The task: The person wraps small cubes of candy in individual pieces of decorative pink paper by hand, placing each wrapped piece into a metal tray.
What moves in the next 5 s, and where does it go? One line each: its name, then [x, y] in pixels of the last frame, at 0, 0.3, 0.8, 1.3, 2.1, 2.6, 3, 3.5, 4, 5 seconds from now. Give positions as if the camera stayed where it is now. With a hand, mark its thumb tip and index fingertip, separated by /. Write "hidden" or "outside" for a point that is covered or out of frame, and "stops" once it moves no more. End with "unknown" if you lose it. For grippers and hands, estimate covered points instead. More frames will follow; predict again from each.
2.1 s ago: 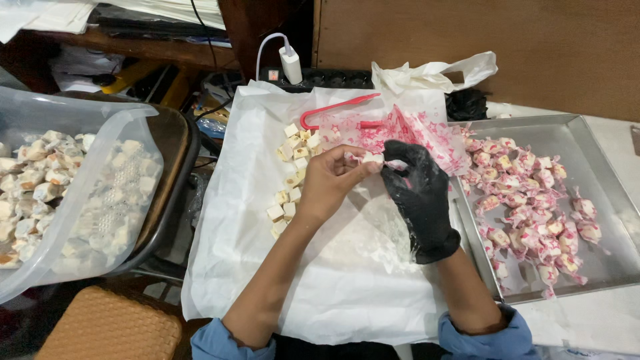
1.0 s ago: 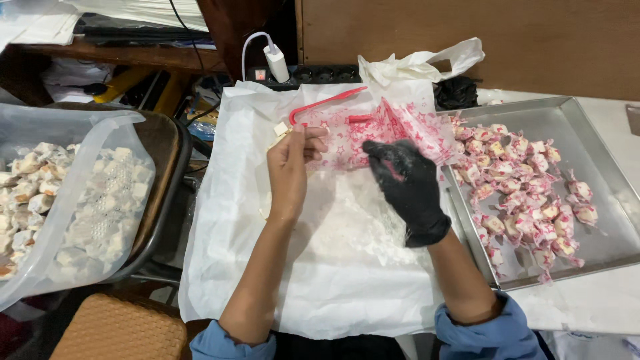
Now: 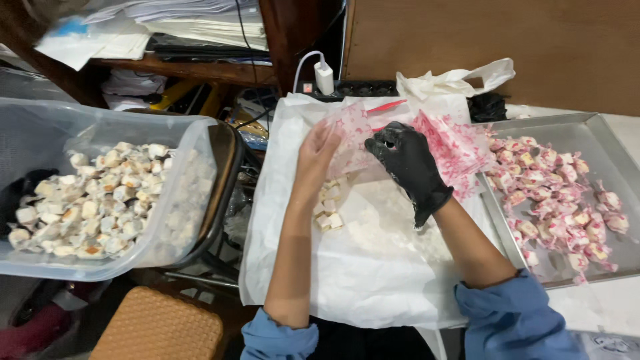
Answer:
pink star-patterned wrapper sheet: [350, 136] [320, 138] [307, 141] [306, 141] [299, 143] [289, 141] [287, 140] [288, 141] [311, 145] [350, 127]
left hand: [338, 135]/[325, 120] [313, 142]/[312, 124] [302, 148]/[306, 141] [301, 145]/[305, 135] [297, 149]/[300, 136] [288, 148]/[291, 136] [286, 145]/[284, 131] [286, 147]/[284, 132] [299, 145]/[303, 134] [338, 125]/[343, 122]
right hand: [365, 146]/[371, 144] [351, 157]/[350, 154] [338, 196]/[338, 177] [338, 195]/[340, 169] [329, 197]/[330, 159] [347, 175]/[336, 152] [347, 185]/[340, 164] [332, 202]/[337, 189] [367, 191]/[365, 177] [411, 187]/[402, 178]

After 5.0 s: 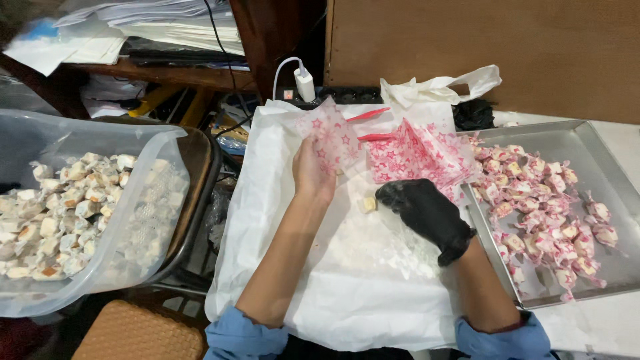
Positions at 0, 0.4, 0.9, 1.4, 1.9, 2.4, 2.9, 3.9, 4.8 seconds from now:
pink star-patterned wrapper sheet: [328, 137] [339, 140] [340, 141] [338, 141] [339, 141] [340, 142] [339, 142] [354, 149] [354, 148]
cream candy cube: [369, 204] [372, 204] [380, 191] [377, 184] [375, 185] [388, 218] [389, 191] [396, 186] [387, 185]
left hand: [315, 135]/[321, 132] [327, 137]/[332, 133] [327, 142]/[331, 137] [326, 141]/[330, 136] [326, 141]/[330, 135] [328, 140]/[331, 134] [326, 141]/[330, 134] [338, 147]/[343, 139] [338, 148]/[346, 141]
right hand: [390, 201]/[382, 192] [361, 216]/[358, 190] [380, 191]/[371, 173] [367, 194]/[373, 175] [376, 198]/[374, 177] [376, 229]/[376, 214] [377, 201]/[379, 180] [390, 197]/[393, 173] [393, 196]/[394, 178]

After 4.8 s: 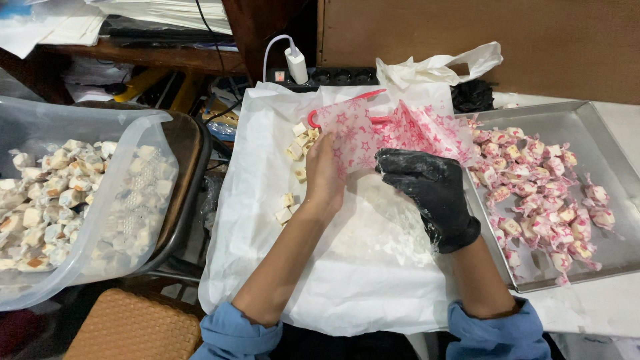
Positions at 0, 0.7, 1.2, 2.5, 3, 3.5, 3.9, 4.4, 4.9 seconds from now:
pink star-patterned wrapper sheet: [349, 133] [350, 133] [350, 134] [350, 135] [360, 140] [386, 152] stops
cream candy cube: [383, 171] [385, 165] [386, 164] [380, 168] [395, 159] [393, 152] [390, 154] [390, 148] [396, 152]
left hand: [331, 133]/[340, 125] [334, 138]/[341, 128] [336, 135]/[343, 127] [336, 137]/[346, 128] [343, 132]/[350, 122] [358, 156]/[371, 146] [363, 156]/[377, 148] [363, 151]/[380, 144] [360, 150]/[375, 142]
right hand: [388, 182]/[390, 163] [380, 183]/[393, 146] [379, 177]/[389, 153] [382, 171]/[390, 139] [381, 167]/[400, 146] [387, 157]/[399, 144] [395, 153]/[405, 136] [383, 161]/[398, 140] [393, 151]/[406, 141]

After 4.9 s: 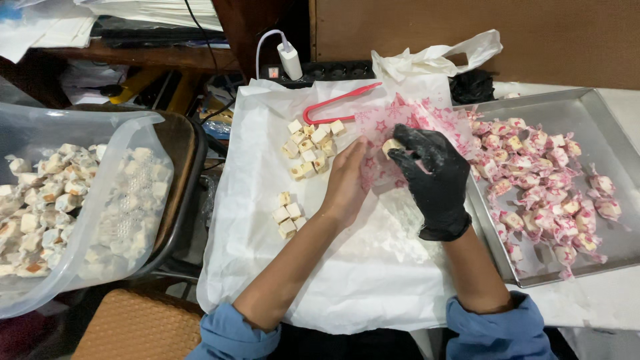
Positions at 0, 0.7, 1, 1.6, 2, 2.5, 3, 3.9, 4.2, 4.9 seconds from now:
pink star-patterned wrapper sheet: [381, 146] [380, 149] [383, 151] [386, 144] [385, 139] stops
cream candy cube: [392, 147] [383, 147] [385, 151] [386, 147] [384, 144] [382, 145] [383, 140] [378, 138] [384, 140] [378, 142]
left hand: [356, 146]/[371, 137] [352, 139]/[379, 133] [355, 143]/[381, 141] [372, 152]/[373, 126] [374, 150]/[369, 125] [385, 152]/[376, 125] [374, 152]/[363, 127] [370, 152]/[346, 122] [380, 152]/[352, 120] [386, 156]/[359, 124]
right hand: [389, 147]/[401, 136] [378, 158]/[392, 138] [380, 161]/[395, 143] [384, 159]/[398, 141] [387, 152]/[395, 146] [384, 156]/[395, 141] [379, 152]/[398, 127] [392, 147]/[411, 133] [383, 152]/[402, 134] [393, 151]/[400, 132]

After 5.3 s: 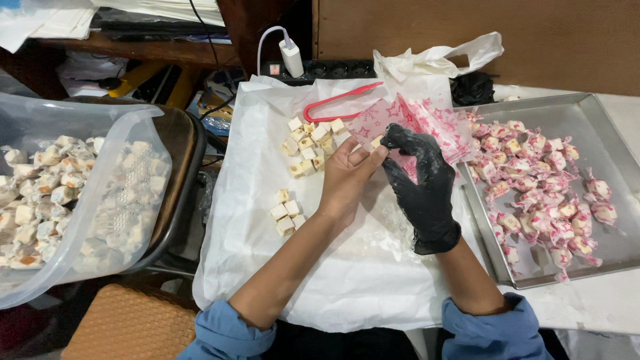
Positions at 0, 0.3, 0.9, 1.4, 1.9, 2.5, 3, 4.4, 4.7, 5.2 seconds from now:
pink star-patterned wrapper sheet: [382, 136] [387, 136] [390, 130] [399, 129] [394, 131] [392, 134] [389, 136] [350, 130] [357, 135] [373, 142]
cream candy cube: [379, 142] [384, 143] [390, 136] [399, 138] [394, 141] [393, 143] [389, 143] [349, 126] [353, 128] [374, 139]
left hand: [382, 153]/[369, 133] [388, 156]/[372, 132] [386, 153]/[360, 118] [386, 158]/[385, 126] [391, 158]/[384, 128] [387, 155]/[380, 125] [389, 158]/[372, 129] [338, 131]/[346, 120] [340, 130]/[353, 120] [366, 143]/[365, 125]
right hand: [380, 154]/[392, 137] [383, 151]/[398, 135] [389, 150]/[395, 146] [390, 147]/[413, 141] [382, 147]/[409, 138] [387, 152]/[407, 135] [383, 155]/[400, 141] [395, 151]/[403, 135] [374, 167]/[392, 141] [379, 161]/[395, 135]

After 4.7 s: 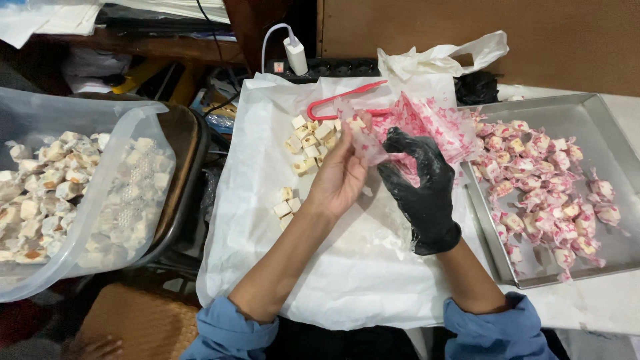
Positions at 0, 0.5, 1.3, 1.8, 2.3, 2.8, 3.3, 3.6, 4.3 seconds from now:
pink star-patterned wrapper sheet: [361, 133] [377, 140] [384, 137] [384, 140] [387, 141] [382, 148] [368, 149] [375, 151] [374, 150]
cream candy cube: [357, 126] [378, 137] [389, 143] [389, 148] [390, 151] [392, 150] [381, 149] stops
left hand: [345, 128]/[357, 119] [370, 141]/[369, 123] [390, 151]/[385, 124] [388, 155]/[384, 123] [391, 157]/[386, 121] [402, 160]/[392, 132] [388, 149]/[382, 135] [390, 152]/[383, 139] [389, 146]/[382, 135]
right hand: [378, 165]/[397, 139] [384, 159]/[399, 134] [392, 155]/[406, 140] [398, 162]/[413, 139] [386, 153]/[396, 137] [399, 151]/[406, 134] [388, 170]/[404, 143] [390, 164]/[407, 143] [394, 159]/[403, 147]

